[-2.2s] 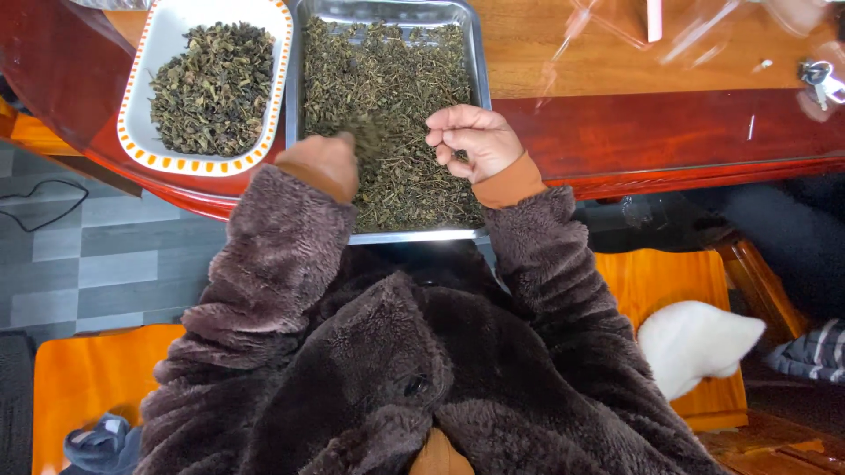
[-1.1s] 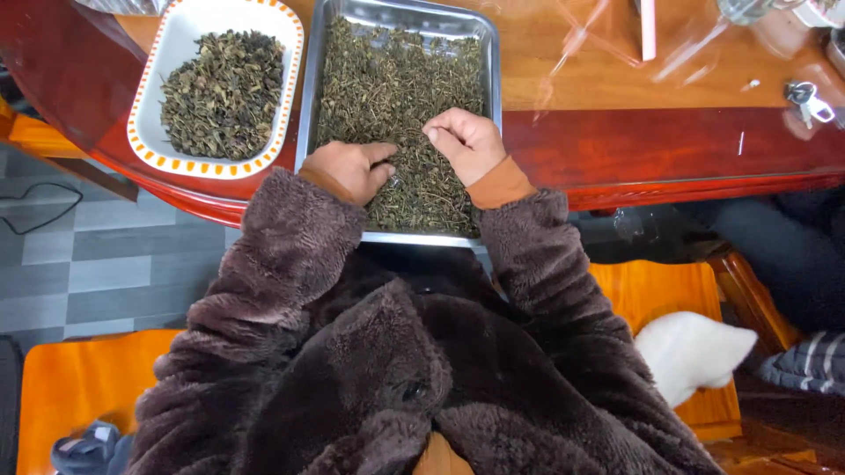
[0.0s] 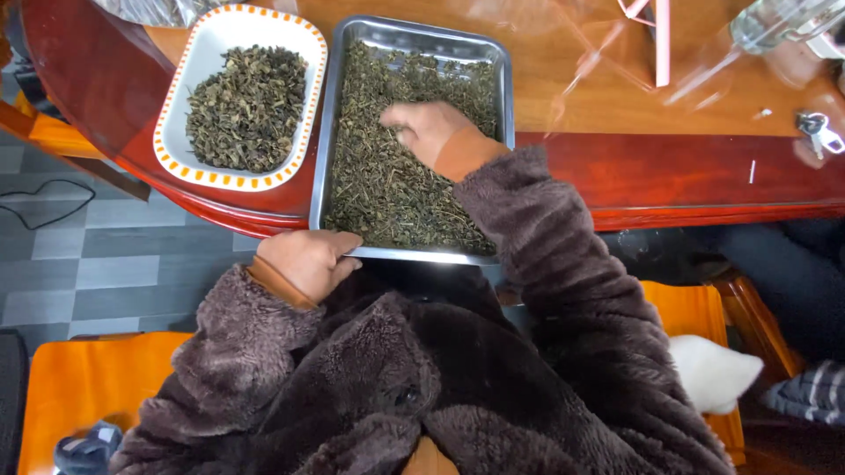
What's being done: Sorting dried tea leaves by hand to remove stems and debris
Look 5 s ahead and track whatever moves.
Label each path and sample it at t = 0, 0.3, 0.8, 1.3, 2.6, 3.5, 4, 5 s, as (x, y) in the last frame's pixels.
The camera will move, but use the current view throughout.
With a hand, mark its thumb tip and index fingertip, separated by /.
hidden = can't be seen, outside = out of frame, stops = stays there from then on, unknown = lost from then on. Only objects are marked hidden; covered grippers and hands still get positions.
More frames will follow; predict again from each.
left hand: (356, 264)/(354, 253) (357, 284)/(354, 274) (369, 136)/(366, 122) (352, 160)/(377, 175) (430, 196)/(431, 195) (391, 164)/(397, 165) (371, 162)/(385, 159) (361, 129)/(417, 145)
right hand: (406, 141)/(382, 132) (445, 160)/(429, 164) (430, 126)/(423, 110) (447, 148)/(437, 157) (451, 148)/(450, 160) (437, 184)/(431, 191) (456, 168)/(453, 173) (387, 188)/(382, 189)

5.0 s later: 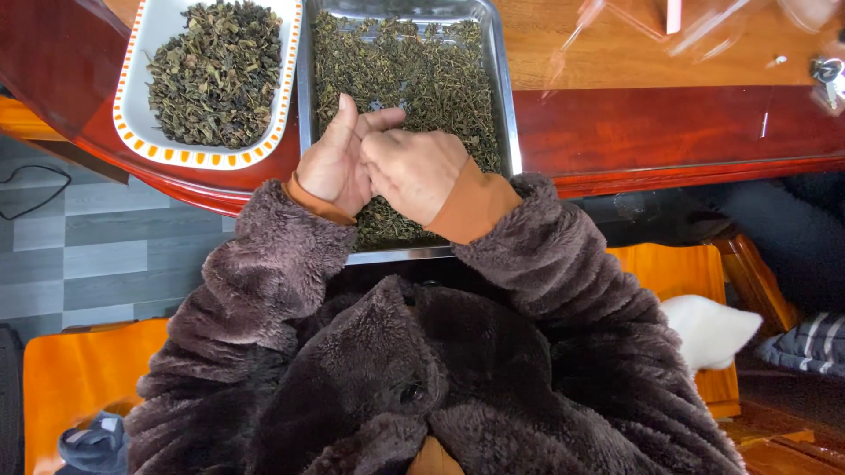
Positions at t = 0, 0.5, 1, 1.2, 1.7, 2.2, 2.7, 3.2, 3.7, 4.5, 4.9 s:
small handful of dried tea leaves: (364, 158) (368, 157) (348, 143) (324, 147) hidden hidden hidden hidden hidden hidden hidden
left hand: (341, 95)/(406, 111) (325, 95)/(387, 108) (303, 88)/(360, 91) (309, 99)/(338, 94) (370, 151)/(373, 148) (367, 163)/(360, 151) (357, 161)/(363, 164) (341, 167)/(346, 152) (393, 162)/(392, 164) (385, 163)/(386, 167) (352, 144)/(356, 146)
right hand: (375, 162)/(369, 163) (437, 128)/(436, 114) (420, 170)/(419, 169) (408, 209)/(396, 183) (442, 162)/(439, 160) (416, 145)/(404, 130) (451, 155)/(447, 154) (417, 165)/(408, 163) (456, 132)/(451, 138) (435, 153)/(430, 161) (449, 141)/(450, 136)

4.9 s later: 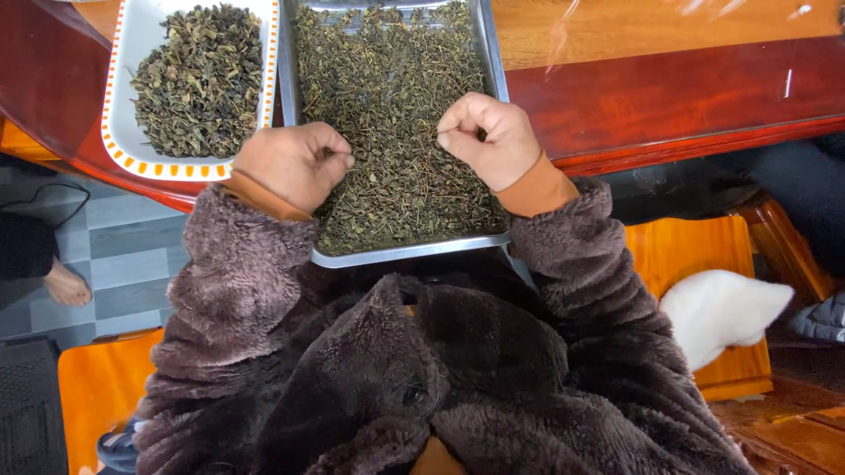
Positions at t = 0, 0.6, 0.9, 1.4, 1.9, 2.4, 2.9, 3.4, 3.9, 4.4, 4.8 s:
left hand: (339, 146)/(344, 148) (340, 156)/(347, 145) (370, 175)/(379, 175) (368, 167)/(379, 169) (428, 201)/(420, 198) (426, 189)/(424, 194) (332, 146)/(341, 144) (306, 158)/(324, 157) (348, 165)/(347, 153) (392, 122)/(413, 131) (374, 125)/(383, 119)
right hand: (437, 134)/(438, 129) (434, 156)/(431, 157) (420, 180)/(414, 185) (446, 146)/(450, 157) (481, 127)/(476, 133) (454, 188)/(448, 183) (437, 170)/(430, 178) (393, 167)/(393, 176) (462, 133)/(456, 129) (484, 62)/(440, 81) (398, 211)/(365, 129)

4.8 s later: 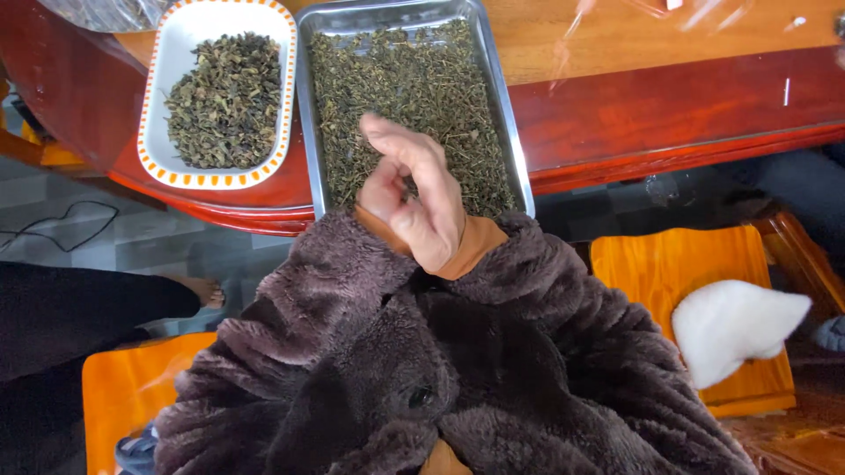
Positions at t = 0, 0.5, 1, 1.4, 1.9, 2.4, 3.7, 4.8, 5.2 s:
steel tray of dried tea leaves: (412, 128) (412, 128) (412, 128) (413, 135) (425, 148) stops
small handful of dried tea leaves: (408, 187) (214, 109) hidden hidden hidden hidden hidden hidden hidden
left hand: (383, 139)/(391, 134) (147, 66)/(180, 41) (238, 112)/(198, 70) (313, 179)/(316, 169) (358, 154)/(362, 145) (373, 182)/(395, 203) (416, 200)/(410, 193) (333, 136)/(332, 138) (353, 123)/(357, 112)
right hand: (402, 212)/(373, 140) (474, 150)/(471, 104) (502, 167)/(494, 132) (507, 172)/(497, 147) (513, 189)/(503, 167) (516, 189)/(506, 164) (443, 143)/(432, 152) (393, 88)/(397, 87) (383, 139)/(381, 137)

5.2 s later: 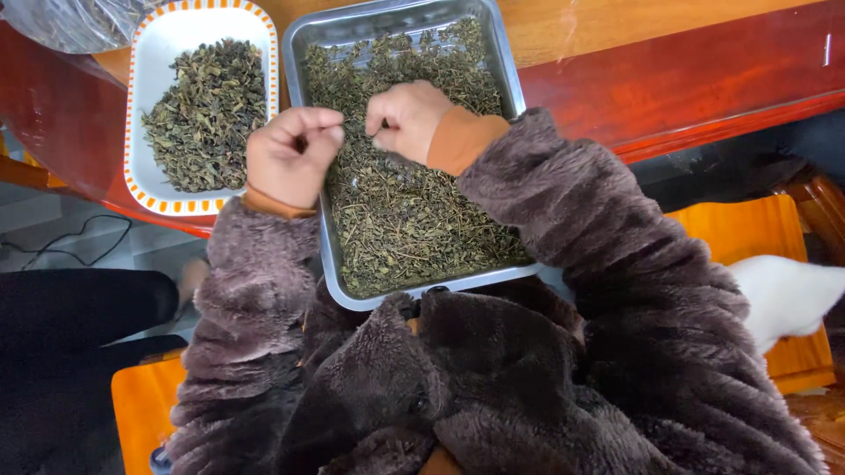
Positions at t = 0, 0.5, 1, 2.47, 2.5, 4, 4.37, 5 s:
left hand: (340, 129)/(342, 118) (364, 145)/(350, 146) (353, 134)/(356, 133) (341, 99)/(343, 90) (341, 99)/(342, 90) (381, 150)/(396, 156) (386, 172)/(398, 164) (389, 170)/(397, 160)
right hand: (374, 142)/(372, 140) (398, 79)/(401, 80) (385, 140)/(379, 135) (418, 73)/(403, 60) (417, 81)/(397, 69) (449, 100)/(441, 107) (402, 84)/(404, 81) (451, 87)/(458, 84)

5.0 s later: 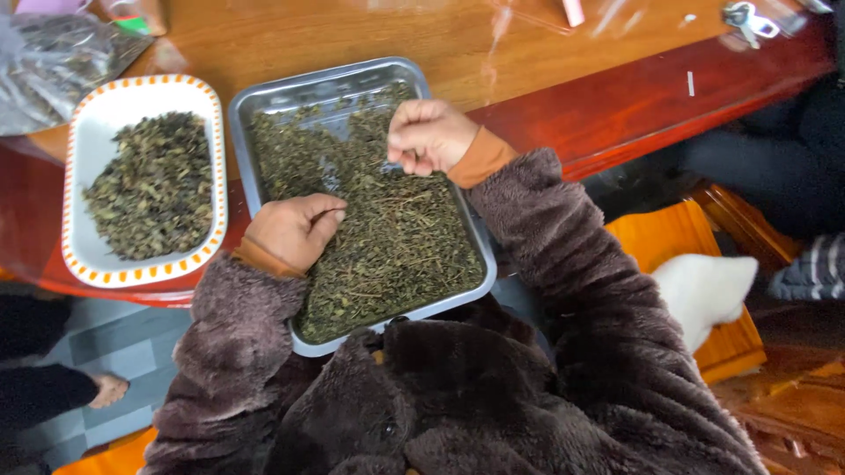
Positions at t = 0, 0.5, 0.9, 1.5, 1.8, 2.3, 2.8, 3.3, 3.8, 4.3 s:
left hand: (338, 215)/(345, 205) (338, 214)/(345, 205) (337, 216)/(347, 206) (365, 203)/(374, 191) (324, 191)/(322, 180) (320, 182)/(318, 163) (307, 170)/(311, 152) (272, 155)/(281, 130) (221, 166)/(226, 140) (296, 175)/(305, 164)
right hand: (386, 137)/(392, 134) (436, 175)/(436, 181) (398, 181)/(388, 179) (417, 189)/(406, 187) (428, 167)/(423, 154) (409, 205)/(398, 197) (384, 167)/(367, 172) (334, 202)/(309, 198) (317, 214)/(288, 196) (403, 139)/(401, 146)

